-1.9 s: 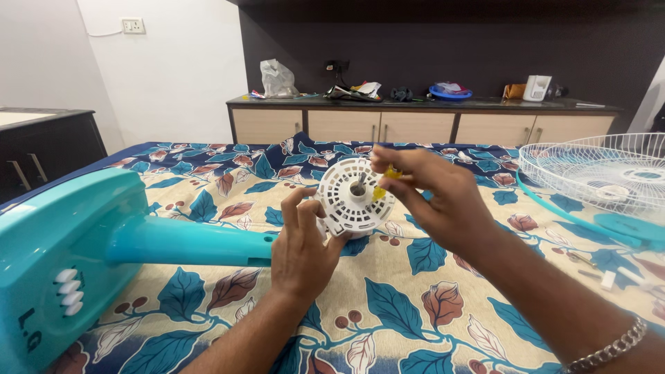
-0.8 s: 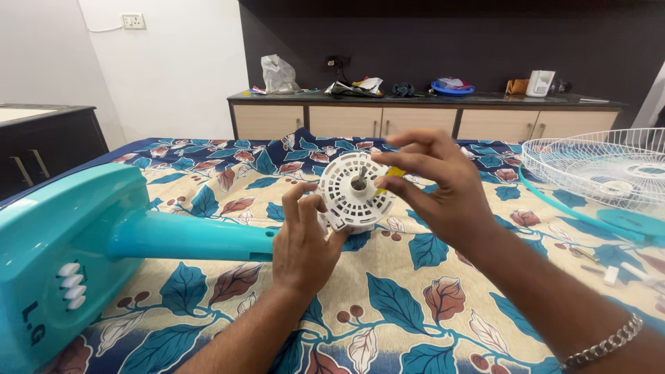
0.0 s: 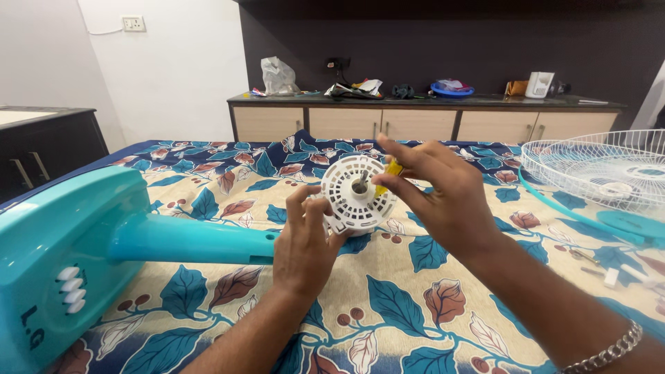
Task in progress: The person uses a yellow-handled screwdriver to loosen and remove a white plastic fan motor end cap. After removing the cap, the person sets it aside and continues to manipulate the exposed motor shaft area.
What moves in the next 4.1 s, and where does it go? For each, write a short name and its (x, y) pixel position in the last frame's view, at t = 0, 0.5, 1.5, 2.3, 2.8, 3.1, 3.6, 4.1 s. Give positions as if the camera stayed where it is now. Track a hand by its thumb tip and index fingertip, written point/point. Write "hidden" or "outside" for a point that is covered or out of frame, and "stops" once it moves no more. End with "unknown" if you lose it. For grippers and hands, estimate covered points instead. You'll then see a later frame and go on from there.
yellow-handled screwdriver: (388, 178) (392, 184) (390, 184) (393, 183) (386, 195) (429, 163) (399, 187) (397, 187)
right hand: (381, 187)/(381, 144) (382, 189)/(381, 159) (381, 197)/(379, 167) (381, 196)/(382, 164) (380, 210)/(373, 189) (407, 159)/(410, 168) (373, 214)/(391, 202) (374, 211)/(385, 189)

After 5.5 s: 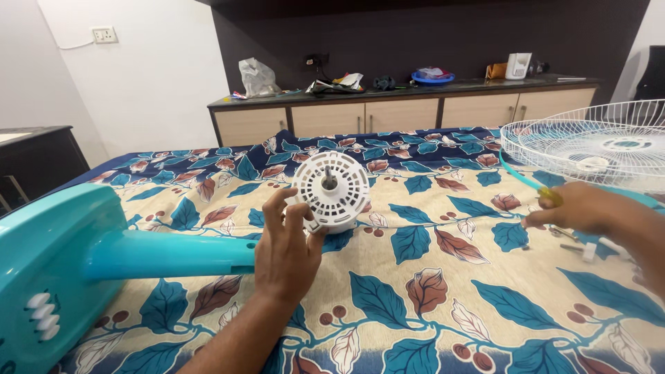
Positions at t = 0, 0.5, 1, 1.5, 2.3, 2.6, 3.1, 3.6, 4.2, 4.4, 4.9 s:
yellow-handled screwdriver: (550, 196) (550, 212) (438, 164) (360, 155) (349, 164) (348, 164) (342, 171) (334, 172) (330, 177) (326, 180) (330, 174)
right hand: (524, 224)/(551, 221) (531, 238)/(556, 234) (426, 158)/(414, 159) (354, 165)/(362, 141) (348, 175)/(337, 122) (351, 178)/(334, 127) (335, 185)/(323, 149) (338, 175)/(321, 150) (317, 194)/(305, 163) (331, 189)/(310, 158) (335, 179)/(316, 149)

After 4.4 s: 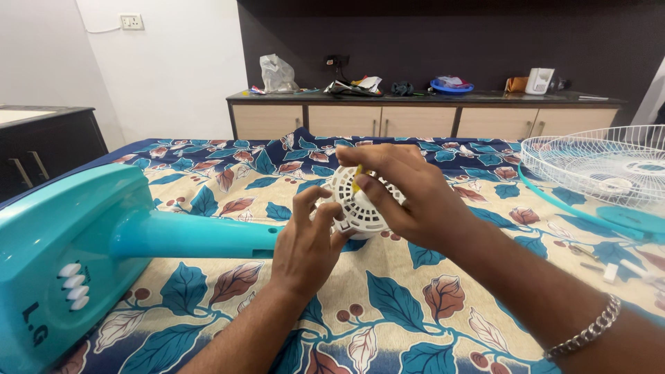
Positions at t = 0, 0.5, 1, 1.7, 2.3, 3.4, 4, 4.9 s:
right hand: (362, 188)/(345, 156) (368, 178)/(353, 147) (360, 183)/(349, 144) (358, 186)/(350, 159) (357, 181)/(346, 138) (359, 192)/(341, 153) (346, 193)/(345, 157) (347, 180)/(341, 152)

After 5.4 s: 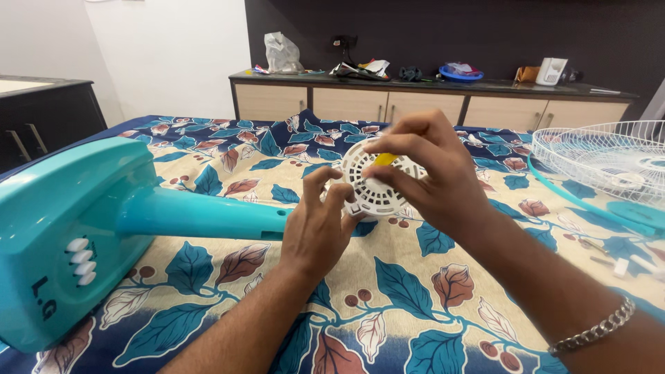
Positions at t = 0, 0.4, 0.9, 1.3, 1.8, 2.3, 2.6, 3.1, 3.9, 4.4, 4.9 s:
yellow-handled screwdriver: (381, 162) (383, 156) (375, 150) (376, 153) (378, 152) (380, 149) (381, 156) (372, 152) (366, 149) (419, 109) (412, 143)
right hand: (369, 179)/(372, 147) (383, 161)/(371, 132) (361, 162)/(356, 119) (363, 162)/(359, 134) (369, 164)/(360, 120) (373, 157)/(365, 128) (378, 150)/(367, 128) (370, 150)/(362, 129) (362, 165)/(344, 114) (441, 58)/(439, 37) (471, 57)/(468, 111)

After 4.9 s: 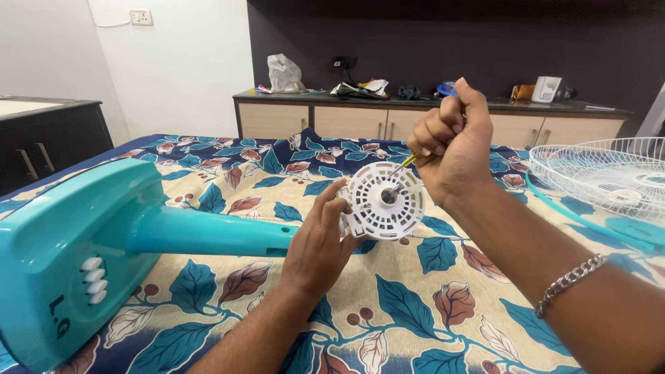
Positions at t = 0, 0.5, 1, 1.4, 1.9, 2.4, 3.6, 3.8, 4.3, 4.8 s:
yellow-handled screwdriver: (410, 160) (396, 159) (373, 152) (388, 152) (374, 151) (378, 151) (372, 154) (381, 159) (402, 166) (408, 157)
right hand: (465, 80)/(464, 130) (429, 90)/(430, 127) (365, 147)/(361, 126) (401, 149)/(392, 131) (375, 151)/(362, 122) (377, 149)/(366, 120) (382, 149)/(358, 125) (379, 130)/(359, 135) (426, 86)/(431, 144) (413, 98)/(389, 100)

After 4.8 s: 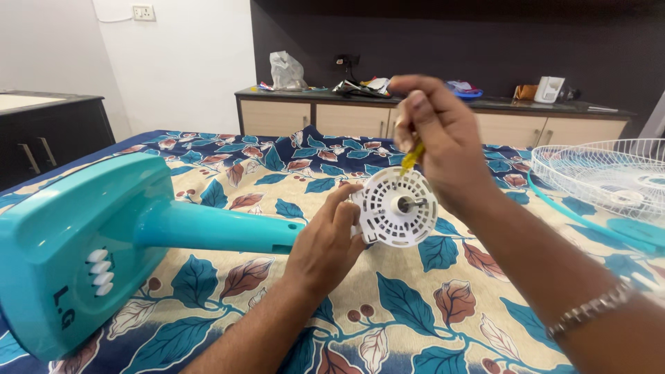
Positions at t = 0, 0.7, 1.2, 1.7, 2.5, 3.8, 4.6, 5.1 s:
yellow-handled screwdriver: (412, 156) (414, 173) (402, 164) (391, 169) (437, 220) (427, 159) (425, 158) (422, 163)
left hand: (363, 237)/(351, 217) (367, 240)/(350, 218) (363, 227)/(342, 203) (355, 243)/(365, 202) (354, 247)/(381, 221) (359, 240)/(351, 210) (357, 240)/(345, 211) (356, 239)/(346, 210)
right hand: (419, 97)/(394, 99) (446, 92)/(439, 142) (437, 85)/(431, 134) (421, 89)/(409, 145) (439, 199)/(437, 175) (421, 155)/(425, 152) (412, 164)/(429, 147) (412, 169)/(427, 154)

